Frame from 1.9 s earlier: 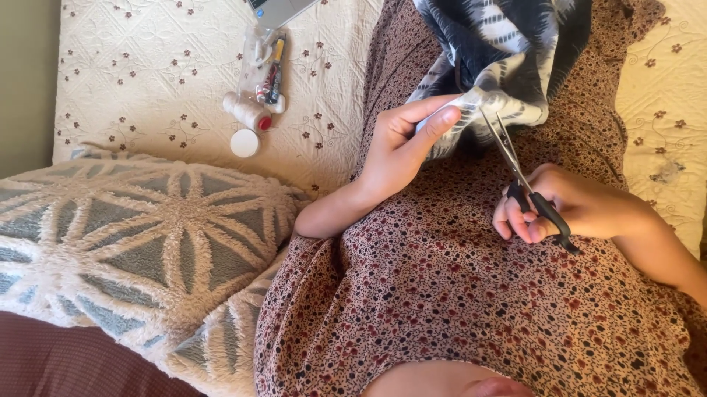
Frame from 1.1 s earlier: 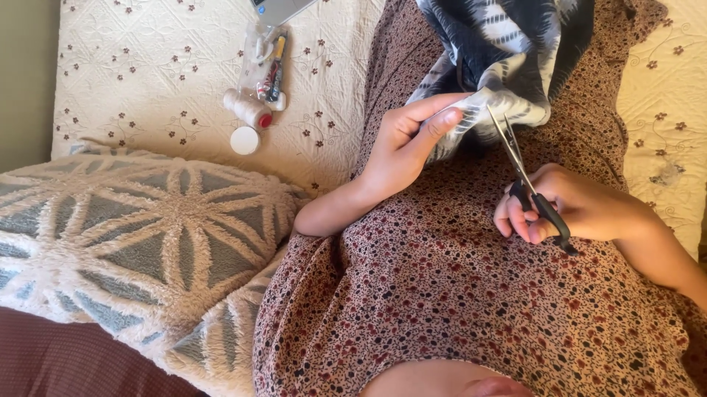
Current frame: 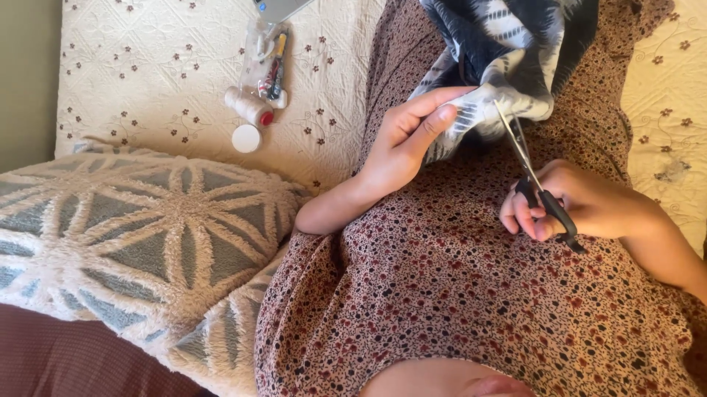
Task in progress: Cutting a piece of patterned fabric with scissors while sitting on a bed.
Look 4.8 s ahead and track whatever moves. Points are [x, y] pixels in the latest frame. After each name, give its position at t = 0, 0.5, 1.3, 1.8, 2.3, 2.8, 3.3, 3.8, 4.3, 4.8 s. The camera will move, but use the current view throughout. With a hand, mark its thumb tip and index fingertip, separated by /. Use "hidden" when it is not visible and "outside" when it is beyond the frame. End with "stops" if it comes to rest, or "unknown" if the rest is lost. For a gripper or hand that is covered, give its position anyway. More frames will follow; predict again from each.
black-handled scissors: [532, 179] [539, 173] [535, 178] [625, 100] outside outside [636, 147] [637, 8] [607, 19] [631, 20]
black and white patterned fabric: [508, 61] [506, 65] [504, 61] [500, 71] [506, 70] [502, 76] [508, 62] [492, 95] [493, 97] [492, 105]
left hand: [451, 114]/[473, 91] [465, 126]/[487, 105] [454, 121]/[476, 100] [485, 155]/[512, 151] [477, 143]/[492, 144] [493, 154]/[492, 147] [487, 122]/[469, 127] [508, 35]/[473, 15] [525, 22]/[506, 12] outside
right hand: [522, 237]/[537, 239] [534, 235]/[531, 234] [526, 235]/[535, 239] [531, 154]/[502, 135] [593, 143]/[587, 137] [593, 144]/[590, 130] [605, 103]/[612, 105] [600, 2]/outside [576, 27]/[583, 15] [597, 30]/[602, 22]

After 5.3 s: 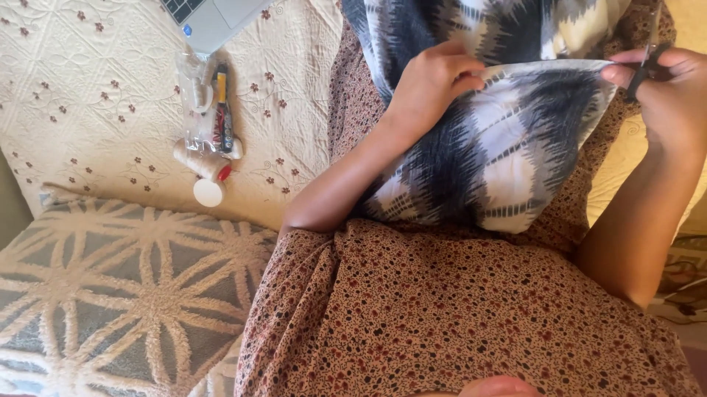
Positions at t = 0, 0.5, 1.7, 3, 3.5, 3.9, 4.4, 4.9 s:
black-handled scissors: [647, 60] [660, 68] [533, 133] outside [666, 115] [697, 92] [681, 103] [656, 119]
black and white patterned fabric: [486, 119] [487, 122] [467, 90] [487, 81] stops
left hand: [486, 87]/[480, 78] [478, 72]/[475, 78] [536, 151]/[534, 149] [655, 134]/[630, 132] [635, 155]/[622, 161] [680, 127]/[631, 145] [648, 148]/[654, 128] [668, 226]/[662, 193]
right hand: [602, 67]/[616, 53] [612, 76]/[623, 67] [557, 146]/[564, 146] [677, 116]/[664, 112] [639, 146]/[618, 141] [684, 115]/[682, 119] [700, 147]/outside [666, 215]/[664, 215]

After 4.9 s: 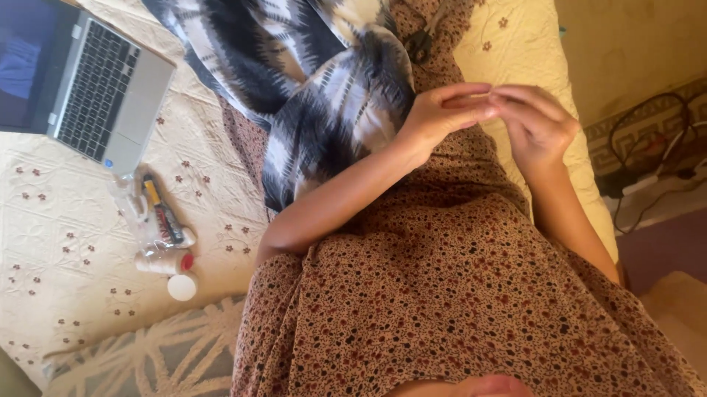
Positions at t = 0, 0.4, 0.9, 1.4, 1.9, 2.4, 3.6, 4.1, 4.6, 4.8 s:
black and white patterned fabric: [309, 83] [309, 83] [309, 83] [331, 119] [350, 150] [351, 144] [351, 148] [354, 162] [347, 153] [349, 154]
left hand: [495, 110]/[488, 91] [372, 82]/[390, 54] [221, 107]/[223, 99] unknown
right hand: [491, 103]/[490, 105] [559, 122]/[549, 120] unknown

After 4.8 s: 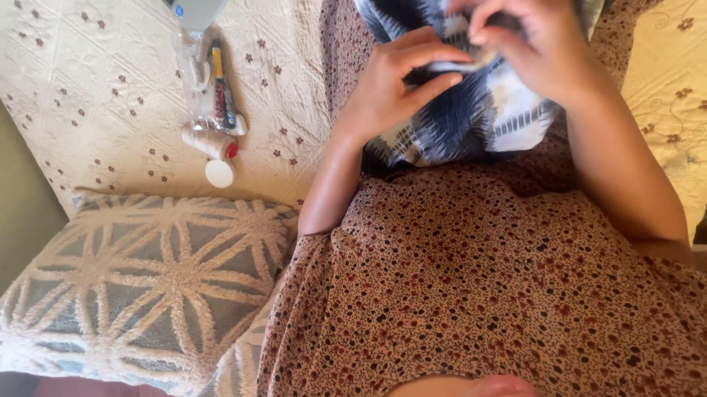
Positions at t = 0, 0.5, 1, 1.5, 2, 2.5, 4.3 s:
black and white patterned fabric: [470, 94] [480, 83] [475, 84] [467, 88] [467, 88] [464, 92] [474, 48]
left hand: [462, 79]/[470, 62] [441, 107]/[421, 93] [432, 70]/[421, 74] [438, 77]/[432, 73] [432, 88]/[441, 17] [439, 92]/[442, 13] [411, 79]/[426, 7]
right hand: [476, 26]/[475, 35] outside/[571, 19] [546, 1]/[540, 30] [486, 34]/[489, 45] [516, 22]/[510, 39] [486, 57]/[494, 65] outside

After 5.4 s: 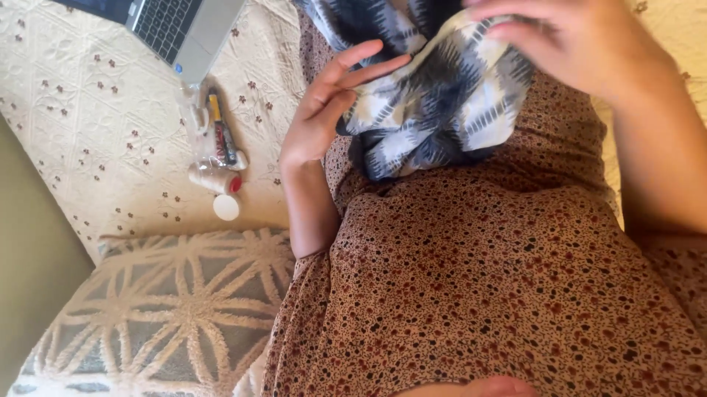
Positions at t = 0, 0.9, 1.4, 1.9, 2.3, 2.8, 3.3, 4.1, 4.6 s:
black and white patterned fabric: [433, 94] [412, 96] [409, 86] [418, 97] [417, 99] [416, 74] [432, 59] [408, 75] [418, 74]
left hand: [359, 92]/[378, 50] [245, 92]/[255, 62] [310, 68]/[296, 30] [379, 62]/[384, 67] [281, 117]/[292, 119] [289, 91]/[277, 91] [330, 80]/[343, 95] [390, 93]/[409, 88] [398, 84]/[399, 97]
right hand: [491, 37]/[475, 16] [437, 64]/[419, 54] [461, 41]/[460, 32] unknown

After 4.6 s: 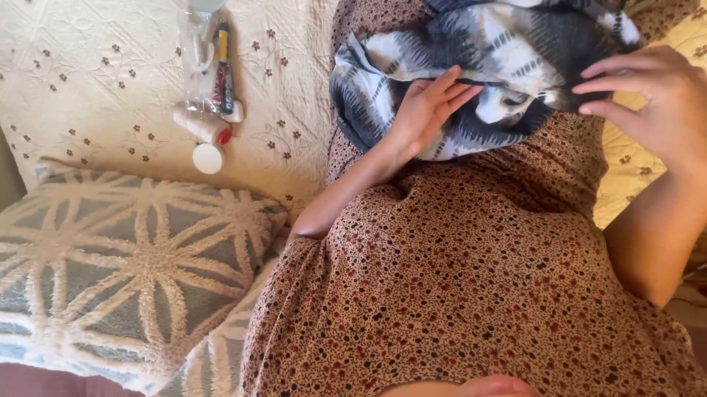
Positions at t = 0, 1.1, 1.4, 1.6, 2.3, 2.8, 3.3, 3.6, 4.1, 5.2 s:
black and white patterned fabric: [481, 72] [479, 71] [480, 75] [479, 74] [472, 97] [491, 58] [506, 61] [484, 63] [473, 77] [486, 85]
left hand: [455, 76]/[454, 89] [484, 92]/[465, 121] [484, 95]/[479, 115] [483, 95]/[483, 112] [411, 77]/[416, 80] [402, 73]/[418, 70] [375, 64]/[382, 60] [351, 55]/[364, 54] [359, 57]/[371, 57] [371, 110]/[391, 93]
right hand: [585, 97]/[583, 85] [504, 74]/[505, 75] [512, 69]/[511, 72] [541, 77]/[546, 80] [442, 69]/[443, 63] [447, 78]/[446, 77] [455, 90]/[455, 90] [483, 98]/[481, 104] [530, 113]/[527, 114] [550, 29]/[539, 37]

